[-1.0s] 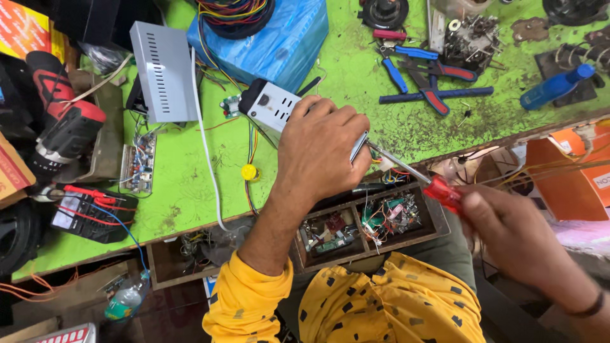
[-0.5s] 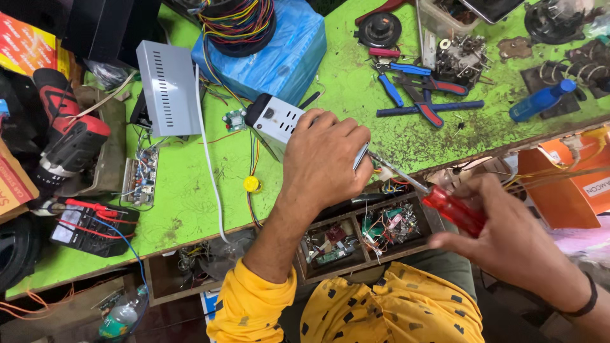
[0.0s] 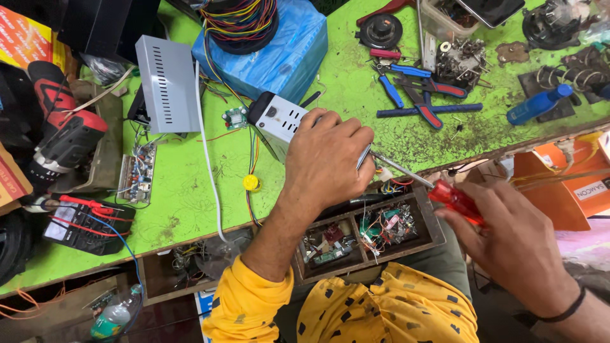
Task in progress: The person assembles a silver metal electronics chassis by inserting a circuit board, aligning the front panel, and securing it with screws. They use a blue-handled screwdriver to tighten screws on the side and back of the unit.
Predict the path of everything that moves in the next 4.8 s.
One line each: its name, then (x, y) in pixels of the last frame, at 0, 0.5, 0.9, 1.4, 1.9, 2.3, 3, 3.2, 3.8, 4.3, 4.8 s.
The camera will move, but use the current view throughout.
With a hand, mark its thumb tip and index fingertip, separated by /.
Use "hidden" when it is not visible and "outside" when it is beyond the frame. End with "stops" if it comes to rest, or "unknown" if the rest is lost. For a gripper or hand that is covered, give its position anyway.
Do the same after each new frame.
silver metal electronics chassis: (305, 136) (304, 139) (308, 141) (332, 164) (325, 172) (317, 165) (311, 178) (302, 176) (315, 158) (314, 151) (315, 149)
red-handled screwdriver: (445, 194) (435, 201) (423, 138) (404, 149) stops
left hand: (367, 157)/(362, 143) (368, 158)/(362, 145) (372, 163)/(362, 148) (286, 142)/(293, 131) (271, 131)/(286, 121) (370, 218)/(391, 154) (356, 209)/(366, 167) (351, 204)/(355, 165) (366, 185)/(357, 156) (373, 180)/(361, 148) (374, 178)/(364, 142)
right hand: (447, 218)/(463, 188) (444, 202)/(452, 209) (423, 148)/(427, 138) (371, 221)/(395, 150) (353, 209)/(370, 167) (351, 209)/(370, 169) (494, 119)/(518, 97) (492, 115)/(500, 106) (497, 103)/(504, 100) (392, 141)/(388, 130) (397, 138)/(386, 130)

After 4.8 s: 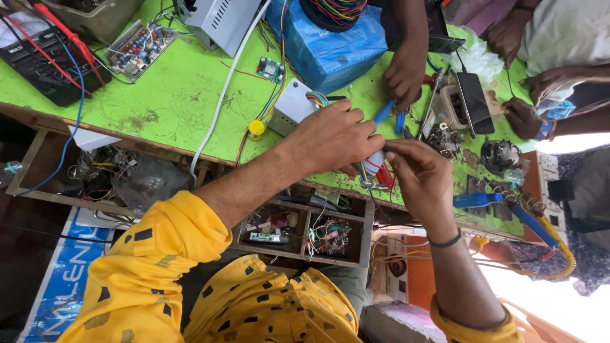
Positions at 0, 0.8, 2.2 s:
red-handled screwdriver: (382, 174) (382, 174) (488, 141)
left hand: (352, 177)/(365, 144) (351, 175)/(365, 143) (349, 179)/(398, 143)
right hand: (389, 155)/(385, 145) (382, 150)/(389, 147) (529, 145)/(581, 109)

